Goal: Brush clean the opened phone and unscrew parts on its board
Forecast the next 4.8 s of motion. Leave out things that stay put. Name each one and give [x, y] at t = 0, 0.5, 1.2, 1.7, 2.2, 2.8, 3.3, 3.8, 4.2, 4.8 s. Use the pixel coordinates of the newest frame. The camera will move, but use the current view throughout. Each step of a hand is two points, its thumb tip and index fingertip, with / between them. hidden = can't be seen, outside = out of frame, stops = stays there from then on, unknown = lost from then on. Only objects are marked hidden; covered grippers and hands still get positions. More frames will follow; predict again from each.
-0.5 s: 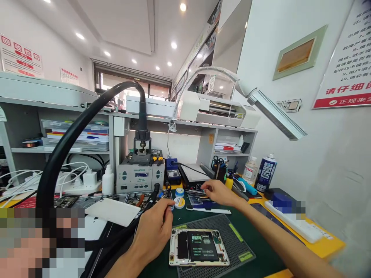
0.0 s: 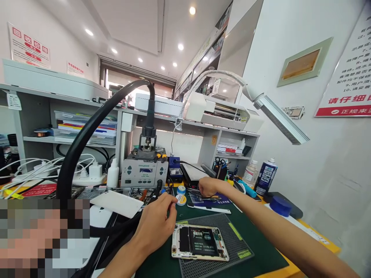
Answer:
gold-handled precision tool: hidden hidden hidden hidden [222, 173] [215, 193] [214, 199] [217, 200] [221, 199] [196, 187]
left hand: [174, 204]/[179, 205] [175, 206]/[179, 208] [175, 207]/[180, 209] [178, 210]/[181, 210] [195, 257]/[198, 220] [191, 255]/[195, 218] [188, 249]/[192, 219] [192, 229]/[193, 218] [220, 201]/[218, 198] [202, 182]/[198, 189]
right hand: [198, 196]/[197, 192] [199, 196]/[198, 191] [201, 197]/[199, 189] [194, 193]/[191, 185] [224, 171]/[218, 169] [205, 195]/[203, 198] [205, 202]/[202, 204] [207, 203]/[203, 202] [211, 205]/[211, 211] [211, 193]/[209, 192]

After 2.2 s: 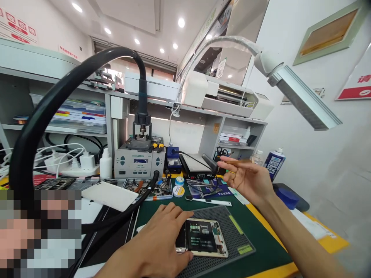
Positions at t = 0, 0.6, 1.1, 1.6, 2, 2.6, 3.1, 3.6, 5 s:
gold-handled precision tool: [223, 164] [215, 185] [214, 192] [217, 193] [221, 193] [193, 180] [185, 182] [185, 189] [182, 185]
left hand: [190, 256]/[195, 214] [186, 251]/[192, 212] [183, 245]/[189, 213] [187, 224]/[190, 212] [220, 196]/[218, 192] [199, 175]/[196, 182] [190, 178]/[187, 185] [190, 182]/[186, 189] [187, 182]/[184, 190]
right hand: [226, 163]/[219, 160] [204, 187]/[202, 190] [203, 195]/[201, 197] [206, 196]/[202, 195] [210, 199]/[210, 205] [211, 186]/[208, 184] [220, 175]/[220, 171] [213, 186]/[212, 182] [207, 184]/[205, 182]

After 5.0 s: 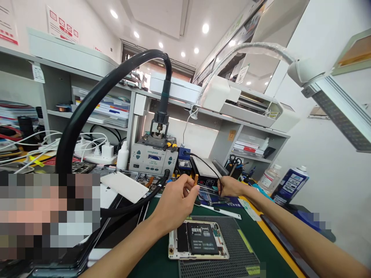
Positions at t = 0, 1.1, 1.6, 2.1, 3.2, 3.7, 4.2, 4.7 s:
gold-handled precision tool: [195, 188] [202, 194] [204, 197] [213, 206] [218, 208] [216, 209] [211, 210] [209, 212]
perforated metal tweezers: [212, 189] [235, 207] [233, 208] [233, 200] [231, 202] [232, 203] [232, 200] [231, 199]
left hand: [201, 185]/[196, 193] [208, 193]/[204, 201] [209, 196]/[205, 203] [215, 204]/[212, 208] [220, 210]/[220, 211] [221, 215]/[222, 215] [219, 217]/[219, 220] [217, 219]/[218, 221]
right hand: [216, 192]/[214, 189] [240, 196]/[243, 202] [226, 220]/[225, 221] [225, 215]/[230, 223] [226, 218]/[236, 226] [226, 217]/[232, 223] [220, 213]/[222, 215] [220, 213]/[222, 214]

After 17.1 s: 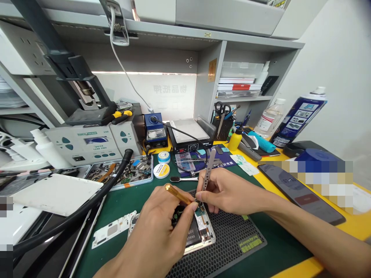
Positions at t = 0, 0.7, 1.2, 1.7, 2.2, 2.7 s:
left hand: [192, 204]/[196, 209] [193, 202]/[197, 205] [194, 201]/[199, 205] [192, 200]/[197, 202] [193, 200]/[198, 203] [193, 202]/[198, 205]

